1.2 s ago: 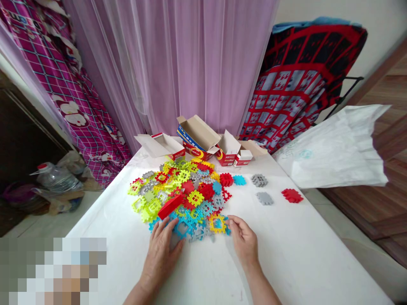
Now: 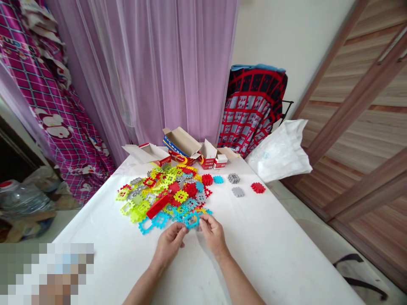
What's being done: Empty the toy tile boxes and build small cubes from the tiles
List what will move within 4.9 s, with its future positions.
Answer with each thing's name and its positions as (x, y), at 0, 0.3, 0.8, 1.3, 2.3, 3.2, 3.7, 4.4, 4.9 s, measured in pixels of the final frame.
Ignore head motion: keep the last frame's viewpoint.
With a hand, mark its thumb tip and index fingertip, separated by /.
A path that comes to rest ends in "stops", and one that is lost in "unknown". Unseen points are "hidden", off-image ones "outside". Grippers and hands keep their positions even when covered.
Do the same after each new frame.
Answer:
blue square frame tile: (191, 220) (206, 219) (217, 218) (219, 216) (224, 204) (222, 193) stops
right hand: (200, 219)/(196, 219) (215, 215)/(210, 214) (228, 216)/(227, 214) (218, 224)/(222, 219) (229, 209)/(225, 207) (227, 198)/(223, 196) (226, 197)/(223, 196) (225, 196)/(222, 195) (223, 203)/(220, 198)

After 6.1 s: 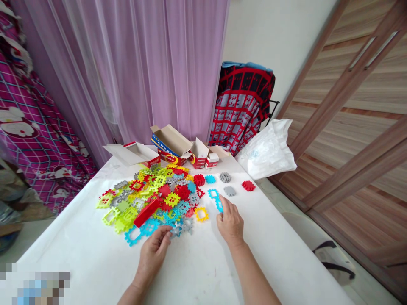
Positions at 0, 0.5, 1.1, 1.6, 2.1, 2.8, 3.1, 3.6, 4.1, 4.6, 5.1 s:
blue lattice tile: (219, 204) (207, 217) (207, 217) (217, 214) (217, 213) (217, 213) (218, 205) (214, 193) stops
right hand: (222, 216)/(217, 197) (219, 214)/(216, 212) (211, 226)/(212, 220) (217, 220)/(220, 214) (225, 220)/(219, 216) (225, 219)/(219, 216) (225, 210)/(220, 207) (219, 196)/(217, 194) stops

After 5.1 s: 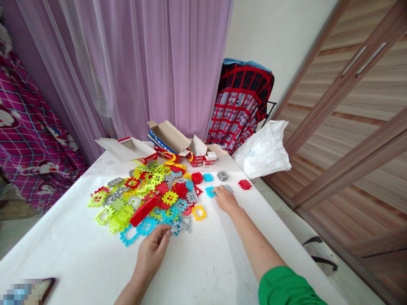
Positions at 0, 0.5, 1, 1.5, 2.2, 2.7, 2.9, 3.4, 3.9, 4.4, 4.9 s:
blue square frame tile: hidden hidden hidden hidden (192, 199) (194, 196) (211, 206) (211, 206) (212, 207) (216, 215) (219, 220)
pale teal window tile: hidden hidden hidden hidden hidden (201, 208) (209, 219) stops
right hand: (216, 196)/(213, 193) (222, 201)/(217, 199) (218, 208)/(214, 205) (214, 212)/(209, 210) (187, 215)/(184, 208) (206, 204)/(202, 202) (219, 211)/(216, 213) (219, 211)/(217, 205) (214, 213)/(213, 202) (221, 209)/(220, 207) (218, 216)/(218, 211)

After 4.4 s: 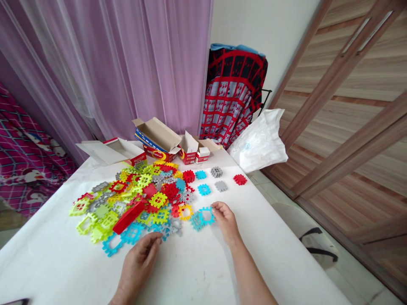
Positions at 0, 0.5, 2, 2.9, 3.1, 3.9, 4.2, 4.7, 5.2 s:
blue square frame tile: (207, 216) (210, 222) (210, 198) (204, 189) stops
right hand: (212, 209)/(212, 207) (210, 216)/(211, 210) (211, 205)/(217, 199) (204, 195)/(211, 191) (204, 195)/(211, 191) (204, 195)/(211, 191) (204, 195)/(211, 191) (206, 195)/(212, 191) (201, 230)/(200, 216)

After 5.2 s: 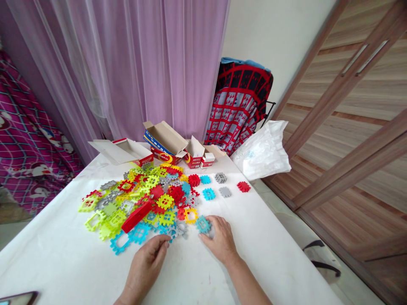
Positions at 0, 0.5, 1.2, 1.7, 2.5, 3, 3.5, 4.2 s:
pale teal window tile: (203, 225) (211, 221) (216, 216) (237, 208) (243, 200) stops
right hand: (206, 233)/(205, 219) (219, 221)/(216, 212) (216, 220)/(221, 213) (236, 213)/(240, 205) (242, 204)/(248, 196) (243, 204)/(247, 197) (245, 202)/(248, 197) (234, 213)/(229, 209)

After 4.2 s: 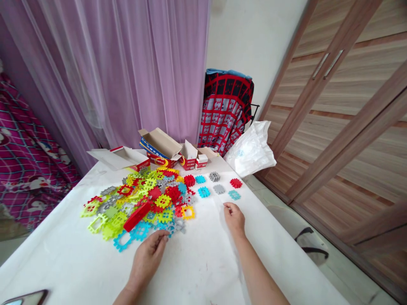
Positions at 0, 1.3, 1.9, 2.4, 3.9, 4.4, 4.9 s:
grey lattice tile: hidden (193, 203) (201, 209) (202, 209) (215, 176) stops
right hand: (227, 207)/(223, 205) (194, 204)/(192, 202) (210, 209)/(208, 206) (204, 216)/(207, 207) (216, 177)/(222, 172) stops

